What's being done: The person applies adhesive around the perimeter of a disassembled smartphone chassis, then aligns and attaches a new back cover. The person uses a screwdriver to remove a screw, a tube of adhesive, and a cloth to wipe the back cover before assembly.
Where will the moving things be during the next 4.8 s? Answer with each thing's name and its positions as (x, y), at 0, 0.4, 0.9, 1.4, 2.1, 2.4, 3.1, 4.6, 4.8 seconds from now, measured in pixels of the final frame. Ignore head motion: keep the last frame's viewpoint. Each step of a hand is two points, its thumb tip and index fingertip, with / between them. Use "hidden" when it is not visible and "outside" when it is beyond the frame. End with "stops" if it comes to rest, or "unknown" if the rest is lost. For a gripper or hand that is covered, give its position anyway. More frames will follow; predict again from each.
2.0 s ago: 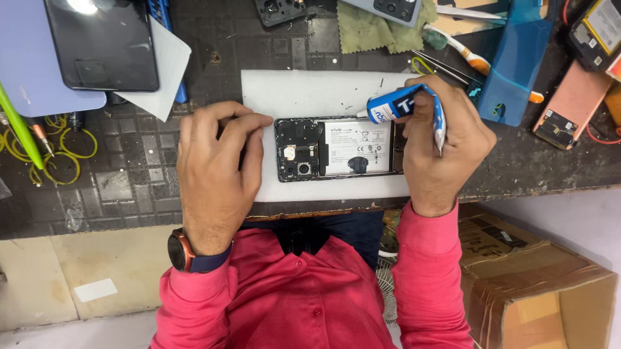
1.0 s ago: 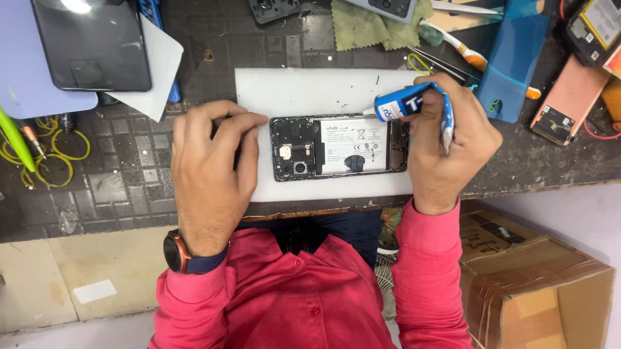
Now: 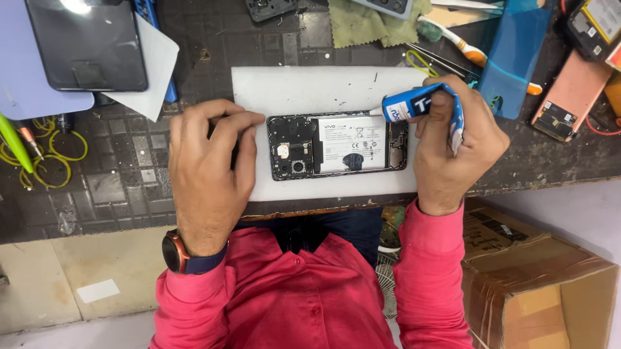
blue and white T-7000 adhesive tube: (427, 99) (438, 98) (444, 99) (446, 100) (444, 102) (449, 102) (459, 104) (472, 110) (471, 117)
right hand: (441, 84)/(432, 87) (448, 84)/(440, 84) (452, 85)/(444, 86) (458, 86)/(451, 87) (458, 86)/(448, 87) (463, 89)/(454, 89) (473, 93)/(461, 94) (487, 102)/(474, 102) (489, 106)/(475, 105)

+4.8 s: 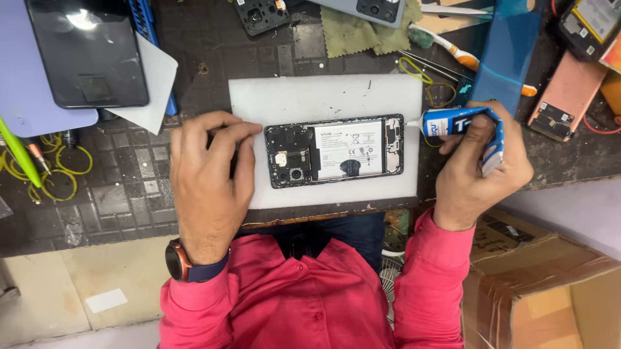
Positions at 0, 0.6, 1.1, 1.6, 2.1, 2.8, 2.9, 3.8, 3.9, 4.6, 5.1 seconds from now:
blue and white T-7000 adhesive tube: (466, 120) (466, 138) (465, 149) (463, 161) (460, 176) (462, 181) (464, 180) (402, 222) (401, 222) (387, 218) (392, 218)
right hand: (482, 109)/(470, 108) (482, 128)/(471, 126) (483, 139)/(471, 138) (481, 150)/(468, 147) (478, 170)/(464, 164) (481, 178)/(470, 169) (483, 177)/(474, 168) (410, 223)/(409, 208) (408, 220)/(407, 206) (394, 213)/(394, 202) (403, 212)/(402, 201)

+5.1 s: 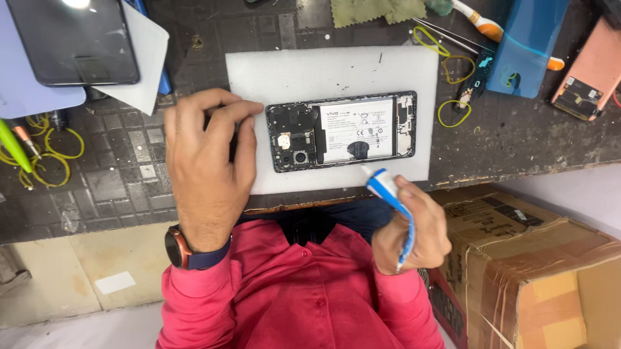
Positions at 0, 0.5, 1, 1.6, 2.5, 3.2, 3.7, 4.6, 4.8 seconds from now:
blue and white T-7000 adhesive tube: (398, 205) (411, 202) (417, 203) (418, 216) (331, 209) (498, 224) (590, 128) outside outside
left hand: (248, 121)/(253, 112) (245, 123)/(251, 114) (246, 122)/(251, 113) (244, 124)/(249, 108) (236, 130)/(245, 110) (215, 137)/(224, 119) (214, 141)/(220, 125) (207, 162)/(220, 122) (207, 162)/(221, 125)
right hand: (410, 198)/(409, 187) (421, 195)/(419, 183) (429, 197)/(429, 184) (428, 219)/(427, 198) (334, 198)/(331, 186) (523, 215)/(523, 197) outside/(615, 116) (378, 8)/outside (380, 5)/outside

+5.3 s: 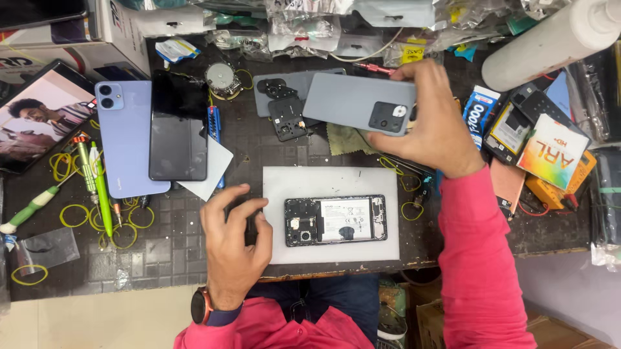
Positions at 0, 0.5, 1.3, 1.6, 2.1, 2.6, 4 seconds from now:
grey-blue phone back cover: (360, 104) (403, 121) (357, 214) (359, 191) (417, 180) (443, 200) (362, 240)
small round white flash lens: (400, 111) (471, 129) (307, 210) (307, 210) (307, 210) hidden (337, 263)
left hand: (260, 217)/(260, 201) (265, 218)/(256, 204) (262, 220)/(261, 200) (267, 218)/(263, 199) (296, 219)/(288, 196) (307, 217)/(304, 207) (331, 260)/(338, 260)
right hand: (375, 133)/(400, 77) (424, 162)/(455, 90) (338, 246)/(337, 183) (339, 221)/(356, 158) (436, 211)/(424, 146) (487, 229)/(430, 161) (405, 236)/(355, 201)

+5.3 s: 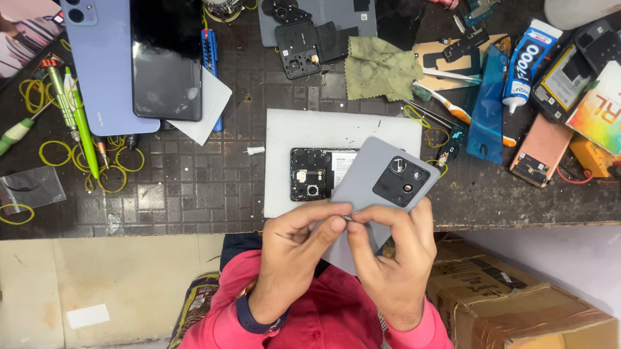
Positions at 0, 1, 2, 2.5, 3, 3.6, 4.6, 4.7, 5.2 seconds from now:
blue and white T-7000 adhesive tube: (527, 63) (527, 63) (527, 56) (574, 52) (556, 211) (438, 254) (434, 262) (477, 260) (597, 186)
grey-blue phone back cover: (374, 202) (317, 232) (336, 242) (338, 244) (339, 247) (346, 253) (347, 251) (344, 250) (282, 241)
small round white flash lens: (347, 218) (427, 195) (438, 188) stops
left hand: (338, 223)/(345, 208) (308, 215)/(340, 200) (291, 198)/(365, 200) (297, 198)/(367, 200) (299, 203)/(366, 198) (308, 222)/(368, 212) (313, 223)/(374, 214) (308, 225)/(371, 213) (226, 214)/(301, 193)
right hand: (353, 221)/(363, 216) (433, 198)/(442, 191) (522, 97)/(537, 84) (569, 95)/(579, 81) (543, 236)/(556, 210) (409, 262)/(420, 233) (413, 264)/(419, 239) (462, 276)/(464, 249) (566, 179)/(577, 177)

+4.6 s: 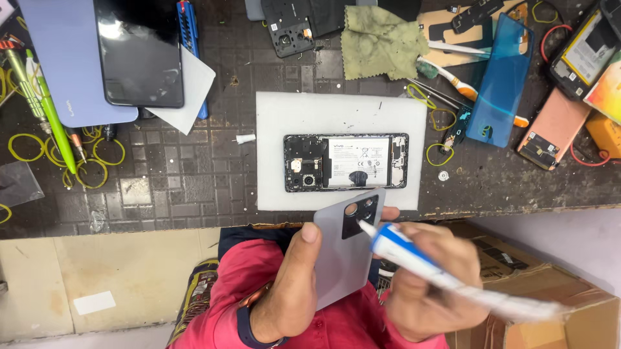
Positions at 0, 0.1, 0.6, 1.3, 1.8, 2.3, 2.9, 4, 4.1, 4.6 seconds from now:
blue and white T-7000 adhesive tube: (448, 275) (499, 272) outside (545, 105) stops
grey-blue phone back cover: (346, 248) (344, 247) (276, 238) (333, 243) (337, 243) stops
small round white flash lens: (443, 175) (443, 175) (443, 175) (443, 175) (444, 198) (444, 222) (432, 222) (413, 255) (413, 265) (396, 239)
left hand: (309, 219)/(377, 205) (303, 222)/(373, 204) (212, 211)/(296, 182) (288, 205)/(355, 193) (294, 203)/(363, 197) (300, 203)/(365, 195) (301, 203)/(367, 195) (300, 208)/(368, 203) stops
right hand: (419, 263)/(426, 234) (473, 276)/(475, 246) (586, 162)/(599, 160) (469, 173)/(485, 165) (442, 180)/(457, 179) (433, 225)/(448, 226) (430, 223)/(439, 212) (407, 250)/(430, 259) (404, 255)/(423, 273) (397, 228)/(415, 227)

